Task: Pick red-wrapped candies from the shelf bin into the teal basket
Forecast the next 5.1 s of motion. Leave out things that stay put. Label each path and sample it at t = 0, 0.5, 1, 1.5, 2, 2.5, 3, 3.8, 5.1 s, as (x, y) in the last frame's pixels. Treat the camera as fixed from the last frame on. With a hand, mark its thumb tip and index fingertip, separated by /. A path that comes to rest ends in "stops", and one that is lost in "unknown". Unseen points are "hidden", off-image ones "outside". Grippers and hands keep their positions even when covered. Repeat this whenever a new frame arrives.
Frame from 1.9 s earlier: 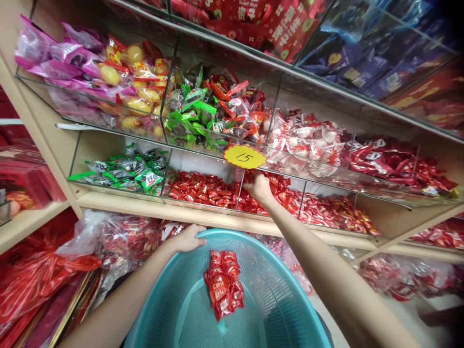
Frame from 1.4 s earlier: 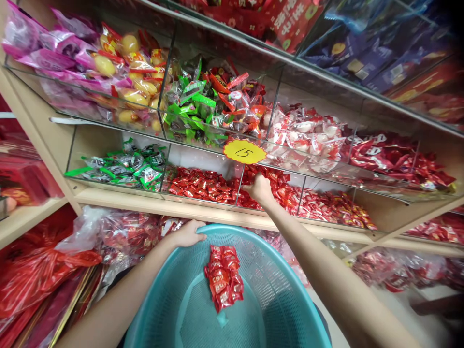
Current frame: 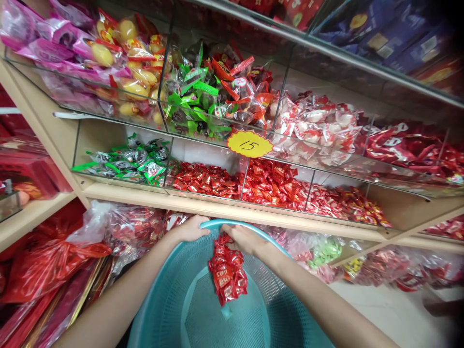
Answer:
teal plastic basket: (231, 302) (231, 302) (230, 302) (231, 302) (232, 302) (231, 301) (230, 302) (229, 302) (232, 290)
handful of red-wrapped candies: (226, 238) (233, 239) (228, 246) (232, 246) (233, 241) (226, 242) (221, 245) (224, 243) (226, 245)
right hand: (229, 245)/(223, 235) (232, 245)/(230, 238) (231, 258)/(226, 250) (233, 257)/(229, 246) (238, 245)/(231, 235) (233, 238)/(230, 235) (220, 240)/(218, 241) (228, 239)/(226, 238) (277, 178)/(280, 178)

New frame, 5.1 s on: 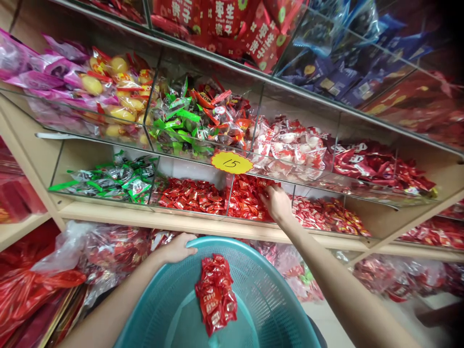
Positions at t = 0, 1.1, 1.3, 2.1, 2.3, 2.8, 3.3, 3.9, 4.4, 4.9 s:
teal plastic basket: (219, 316) (214, 327) (215, 329) (217, 331) (217, 332) (218, 331) (211, 323) (217, 322) (217, 336) (220, 335)
red-wrapped candy: (265, 192) (242, 275) (236, 275) (228, 263) (220, 271) (192, 289) (191, 293) stops
red-wrapped candy: hidden hidden hidden hidden hidden hidden hidden (261, 192) (200, 279) (191, 291)
right hand: (262, 193)/(265, 192) (250, 281)/(251, 284) (242, 282)/(237, 280) (228, 258)/(234, 269) (218, 266)/(222, 281) (196, 290)/(194, 294) (201, 287)/(200, 282) (264, 196)/(257, 192) (200, 286)/(199, 275) (189, 287)/(192, 282)

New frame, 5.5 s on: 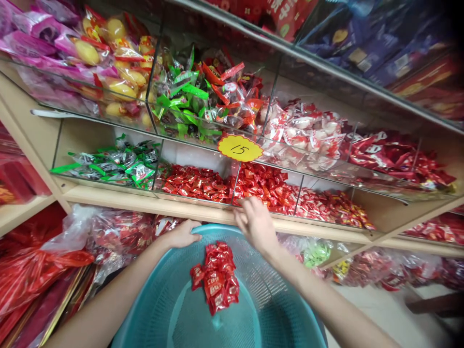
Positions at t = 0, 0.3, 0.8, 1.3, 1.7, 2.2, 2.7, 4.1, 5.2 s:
teal plastic basket: (220, 305) (221, 299) (222, 296) (222, 298) (220, 312) (222, 313) stops
handful of red-wrapped candies: hidden hidden hidden (260, 177) (260, 203) (211, 268) hidden (214, 260) (193, 254)
right hand: (238, 212)/(237, 205) (251, 182)/(253, 167) (252, 187)/(250, 178) (256, 180)/(255, 171) (258, 201)/(257, 193) (210, 274)/(206, 269) unknown

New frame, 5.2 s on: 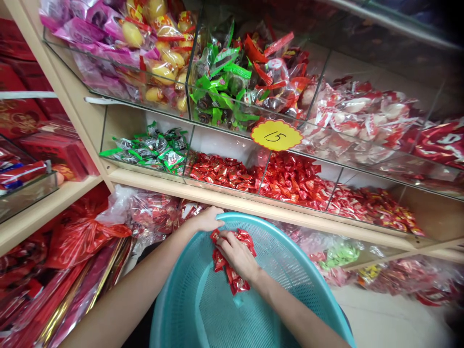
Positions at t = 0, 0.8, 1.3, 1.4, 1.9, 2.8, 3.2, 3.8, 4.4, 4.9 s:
teal plastic basket: (248, 295) (247, 294) (247, 294) (247, 293) (246, 293) (242, 290) (241, 289) (242, 290) (241, 288) (242, 285)
handful of red-wrapped candies: (218, 238) (236, 232) (221, 247) (220, 248) (221, 245) stops
right hand: (223, 248)/(213, 242) (239, 238)/(232, 228) (219, 253)/(220, 244) (217, 256)/(220, 243) (217, 249)/(221, 239) (302, 183)/(305, 175) (294, 178)/(311, 172) (294, 176)/(302, 175) (312, 172)/(314, 174) (294, 178)/(304, 183)

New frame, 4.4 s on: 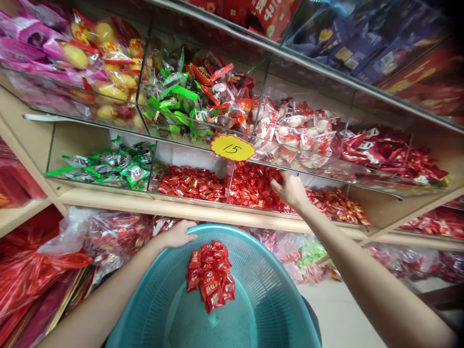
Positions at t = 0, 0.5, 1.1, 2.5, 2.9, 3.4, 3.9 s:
handful of red-wrapped candies: hidden (270, 189) (267, 185) (213, 266) (218, 257) (214, 252) (217, 251)
right hand: (274, 179)/(277, 181) (260, 186)/(270, 190) (255, 184)/(265, 186) (215, 275)/(213, 265) (216, 265)/(217, 256) (212, 259)/(215, 253) (228, 239)/(226, 243)

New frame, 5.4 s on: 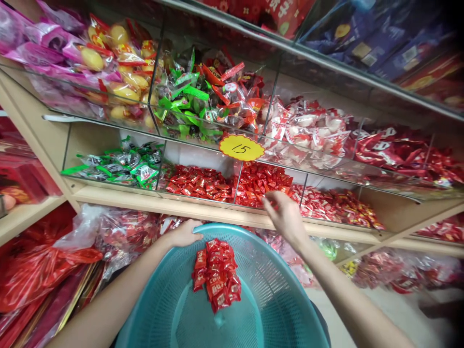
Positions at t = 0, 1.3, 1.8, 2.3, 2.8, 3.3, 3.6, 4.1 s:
teal plastic basket: (221, 304) (220, 304) (221, 306) (224, 312) (226, 323) stops
handful of red-wrapped candies: hidden (276, 184) (287, 186) (237, 250) (190, 329) (190, 331) (190, 330) (195, 325)
right hand: (263, 201)/(263, 198) (268, 189)/(275, 186) (278, 181)/(282, 184) (239, 249)/(234, 250) (189, 344)/(193, 317) (202, 341)/(193, 314) (205, 343)/(193, 322) (209, 330)/(199, 317)

